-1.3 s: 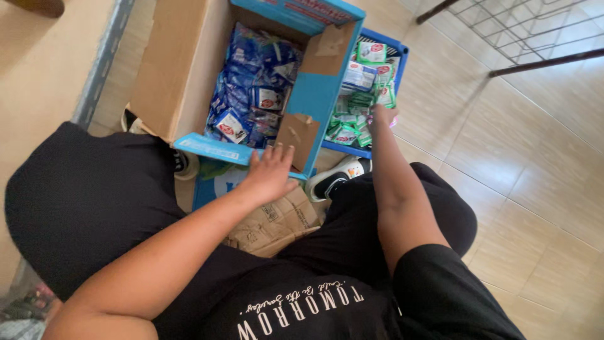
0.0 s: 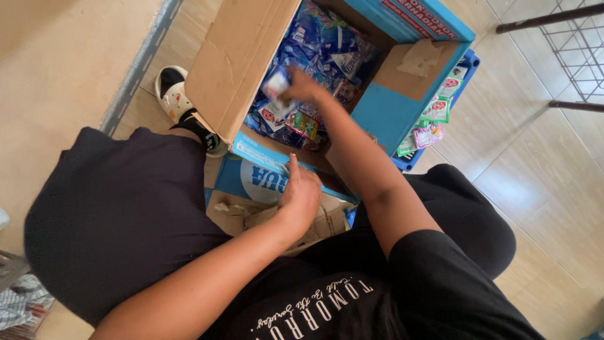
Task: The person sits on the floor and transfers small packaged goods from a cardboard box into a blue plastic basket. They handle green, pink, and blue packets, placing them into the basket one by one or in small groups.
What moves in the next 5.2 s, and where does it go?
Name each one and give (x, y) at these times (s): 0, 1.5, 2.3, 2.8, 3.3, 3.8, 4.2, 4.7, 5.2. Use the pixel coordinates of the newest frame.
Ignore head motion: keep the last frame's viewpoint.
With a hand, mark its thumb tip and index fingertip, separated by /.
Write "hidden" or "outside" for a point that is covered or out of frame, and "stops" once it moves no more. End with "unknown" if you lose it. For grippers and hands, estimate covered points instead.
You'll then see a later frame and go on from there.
open blue cardboard box: (321, 85) (308, 89) (312, 91) (317, 87) (327, 93) (328, 89) (325, 87) (324, 83) (317, 89)
thick stack of blue sachets: (277, 85) (424, 147) (409, 155) stops
small bundle of blue and white sachets: hidden hidden hidden hidden hidden hidden hidden (305, 107) (419, 128)
left hand: (308, 186)/(301, 171) (341, 217)/(358, 176) (331, 201)/(356, 174) (333, 198)/(342, 179) (314, 189)/(306, 171) (316, 190)/(309, 172) (314, 188)/(306, 170) (314, 193)/(307, 172) (398, 216)/(380, 153)
right hand: (281, 98)/(283, 77) (426, 162)/(418, 140) (432, 77)/(434, 71) (290, 136)/(287, 130) (301, 140)/(303, 136) (275, 131)/(260, 130) (279, 134)/(266, 128) (305, 113)/(288, 105) (428, 151)/(432, 133)

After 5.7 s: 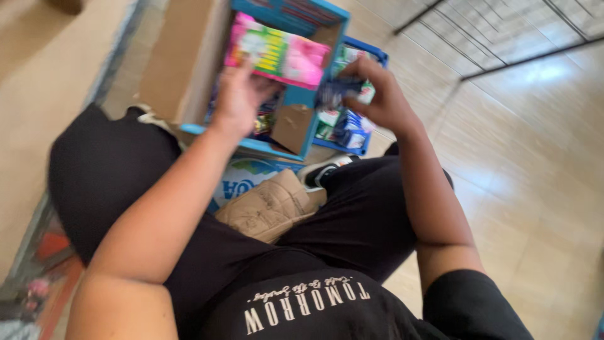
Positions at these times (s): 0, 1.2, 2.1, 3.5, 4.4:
small bundle of blue and white sachets: (338, 93) (354, 91) stops
pink and green Rinso packet: (277, 53) (271, 56) (153, 15) (150, 26) (141, 26)
strip of pink, green and yellow sachets: (264, 123) (264, 123) (264, 123) (268, 94) (278, 49)
left hand: (250, 55)/(260, 49) (249, 55)/(257, 51) (111, 16)/(132, 17) (111, 29)/(127, 21) (103, 30)/(119, 21)
right hand: (346, 101)/(343, 77) (381, 89)/(396, 74) (265, 92)/(264, 81) (271, 92)/(291, 78) (270, 51)/(267, 41)

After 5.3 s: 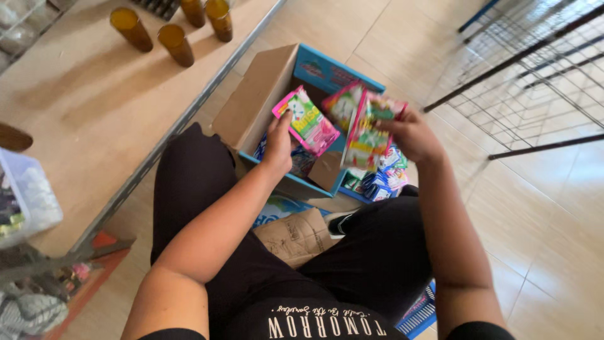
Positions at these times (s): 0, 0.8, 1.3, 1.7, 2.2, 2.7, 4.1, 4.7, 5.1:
open blue cardboard box: (288, 115) (288, 115) (288, 115) (288, 115) (288, 115) (317, 119) (303, 103) stops
pink and green Rinso packet: (306, 120) (353, 119) (499, 234) (418, 308) (413, 282) hidden hidden hidden hidden
strip of pink, green and yellow sachets: (368, 130) (365, 160) (481, 260) (408, 313) (415, 290) hidden hidden hidden hidden
left hand: (290, 113)/(297, 108) (360, 142)/(354, 128) (338, 159)/(339, 148) (340, 163)/(345, 157) (333, 163)/(335, 156) (300, 171)/(277, 158) (269, 134)/(272, 137) (314, 165)/(297, 144) (328, 196)/(317, 174)
right hand: (378, 126)/(372, 108) (363, 159)/(359, 143) (480, 262)/(478, 251) (410, 308)/(413, 305) (436, 298)/(449, 300) (423, 155)/(437, 135) (327, 150)/(331, 158) (337, 160)/(351, 150) (390, 157)/(402, 140)

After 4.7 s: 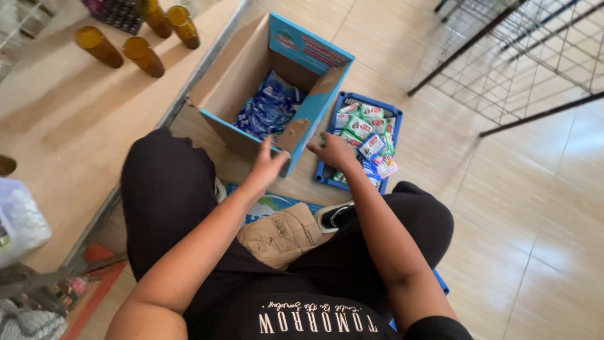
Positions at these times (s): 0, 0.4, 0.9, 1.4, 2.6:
blue plastic basket of green and white sachets: (361, 142) (361, 142) (361, 142) (361, 139) (399, 124)
left hand: (285, 153)/(268, 135) (299, 180)/(289, 161) (348, 184)/(342, 170) (347, 147)/(324, 141) (386, 107)/(375, 111)
right hand: (307, 146)/(322, 136) (355, 134)/(367, 117) (409, 140)/(413, 132) (392, 162)/(409, 162) (433, 136)/(443, 144)

